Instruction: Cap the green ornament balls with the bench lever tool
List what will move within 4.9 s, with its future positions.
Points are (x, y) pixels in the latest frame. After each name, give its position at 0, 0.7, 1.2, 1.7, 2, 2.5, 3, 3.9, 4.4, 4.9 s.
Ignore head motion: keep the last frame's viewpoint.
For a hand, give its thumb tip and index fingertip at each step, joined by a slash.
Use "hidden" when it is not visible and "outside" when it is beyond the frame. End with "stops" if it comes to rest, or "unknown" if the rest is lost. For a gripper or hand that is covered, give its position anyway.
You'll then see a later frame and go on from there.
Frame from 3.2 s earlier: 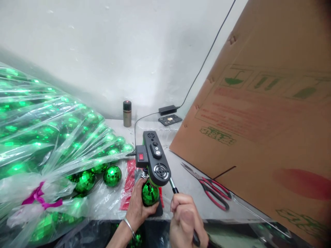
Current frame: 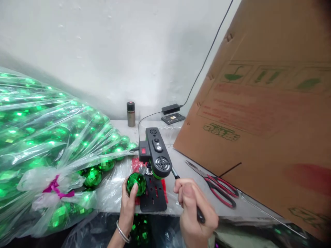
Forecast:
bench tool lever with black grip: (188, 196) (188, 199) (187, 193) (188, 194) (189, 195) (185, 201) (184, 198) (184, 202) (179, 201) (175, 200)
green faceted ornament ball: hidden (149, 185) (144, 181) (150, 187) (154, 188) (154, 190) (154, 190) (155, 189) stops
right hand: (182, 184)/(176, 202) (183, 188)/(175, 204) (183, 182)/(176, 201) (182, 183)/(176, 199) (183, 185)/(177, 201) (184, 196)/(175, 211) stops

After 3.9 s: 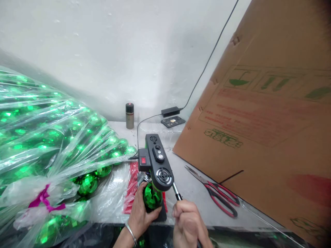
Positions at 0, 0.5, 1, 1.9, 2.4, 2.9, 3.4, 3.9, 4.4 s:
bench tool lever with black grip: (187, 218) (181, 215) (176, 213) (186, 213) (190, 213) (193, 211) (193, 213) (191, 216) (187, 216)
green faceted ornament ball: (103, 169) (103, 169) (103, 169) (101, 172) (126, 186) (146, 192) (151, 198) stops
left hand: (156, 206)/(145, 184) (157, 208)/(147, 183) (158, 207)/(148, 183) (110, 180)/(109, 168) (126, 184)/(121, 174) (146, 196)/(137, 180) (152, 205)/(143, 184) (155, 207)/(146, 183) (156, 208)/(147, 184)

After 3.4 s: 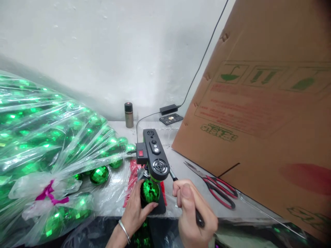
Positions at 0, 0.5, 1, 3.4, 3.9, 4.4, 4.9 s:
green faceted ornament ball: (151, 192) (152, 190) (152, 191) (149, 204) hidden hidden hidden
green faceted ornament ball: (116, 161) (116, 161) (116, 161) (116, 161) (115, 160) (124, 184) (130, 199)
left hand: (152, 200)/(143, 180) (155, 201)/(146, 179) (156, 202)/(147, 180) (154, 215)/(146, 191) (119, 163)/(121, 153) (127, 189)/(122, 171) (137, 210)/(125, 189)
right hand: (180, 187)/(173, 204) (182, 190)/(173, 210) (182, 199)/(172, 216) unknown

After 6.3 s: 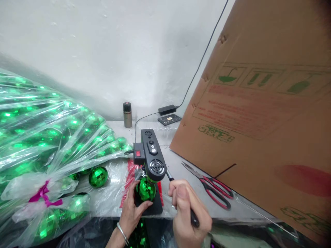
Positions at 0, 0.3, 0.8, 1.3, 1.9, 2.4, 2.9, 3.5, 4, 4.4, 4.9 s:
bench tool lever with black grip: (182, 199) (182, 198) (179, 204) (178, 203) (179, 205) (178, 203) (170, 205) (180, 200) (178, 203) (183, 197) (182, 202)
green faceted ornament ball: (98, 177) (98, 177) (98, 177) (98, 177) (98, 177) (98, 177) (98, 177) (98, 177) (104, 172) (133, 183) (147, 192)
right hand: (177, 188)/(170, 205) (177, 186)/(170, 204) (178, 197)/(170, 215) (181, 200)/(169, 217) (178, 202)/(168, 217) (181, 201)/(167, 216) (173, 208)/(162, 217) (177, 191)/(169, 213) (176, 196)/(170, 216) (178, 183)/(170, 202) (178, 188)/(172, 207)

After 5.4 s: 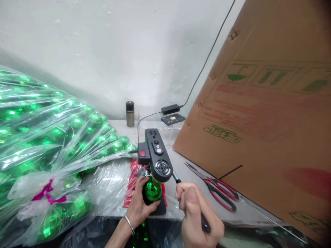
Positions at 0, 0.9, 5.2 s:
bench tool lever with black grip: (191, 203) (190, 204) (180, 204)
green faceted ornament ball: (153, 190) (138, 210) (152, 190)
left hand: (154, 200)/(148, 180) (149, 218)/(130, 195) (155, 197)/(143, 179)
right hand: (186, 189)/(177, 207) (178, 192)/(177, 196) (189, 229)/(186, 213)

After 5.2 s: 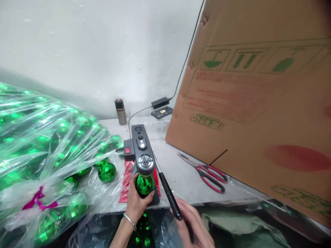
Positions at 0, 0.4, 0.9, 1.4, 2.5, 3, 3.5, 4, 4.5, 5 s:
green faceted ornament ball: (107, 172) (107, 172) (107, 172) (107, 172) (107, 172) (107, 172) (107, 172) (108, 172) (132, 184) (145, 184)
left hand: (150, 190)/(138, 175) (152, 191)/(139, 174) (152, 192)/(140, 175) (152, 192)/(140, 176) (152, 192)/(140, 176) (154, 194)/(142, 175) (154, 199)/(140, 178) (113, 175)/(109, 164) (131, 183)/(130, 174) (148, 190)/(139, 174)
right hand: (177, 215)/(174, 201) (161, 200)/(152, 194) (166, 195)/(160, 208) (166, 194)/(161, 209) (166, 193)/(161, 210) (166, 198)/(159, 212) unknown

